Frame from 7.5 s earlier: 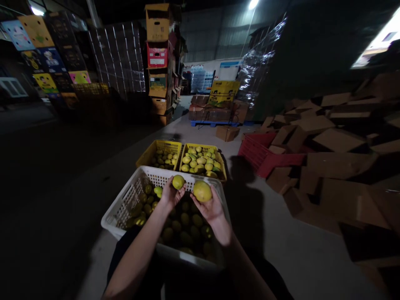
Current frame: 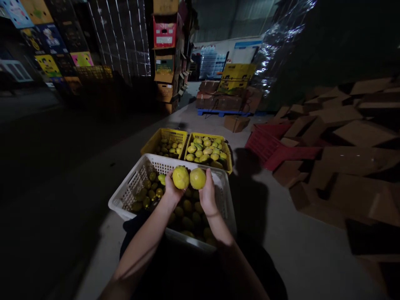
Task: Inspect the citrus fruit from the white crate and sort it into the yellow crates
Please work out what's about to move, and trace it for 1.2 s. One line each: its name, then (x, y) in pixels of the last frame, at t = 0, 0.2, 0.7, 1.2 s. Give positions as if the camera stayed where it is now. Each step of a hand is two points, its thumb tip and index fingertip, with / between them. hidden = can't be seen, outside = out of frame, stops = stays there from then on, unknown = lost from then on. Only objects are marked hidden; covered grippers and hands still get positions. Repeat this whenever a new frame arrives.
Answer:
yellow citrus fruit: (198, 178) (200, 180) (205, 182) (199, 180)
right hand: (204, 170)/(202, 169) (208, 171)/(206, 170) (214, 169)/(207, 172) (203, 171)/(200, 174)

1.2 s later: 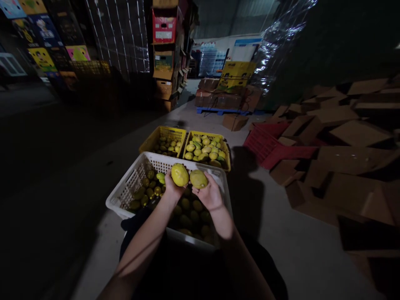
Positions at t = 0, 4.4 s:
right hand: (203, 170)/(200, 173) (202, 183)/(195, 182)

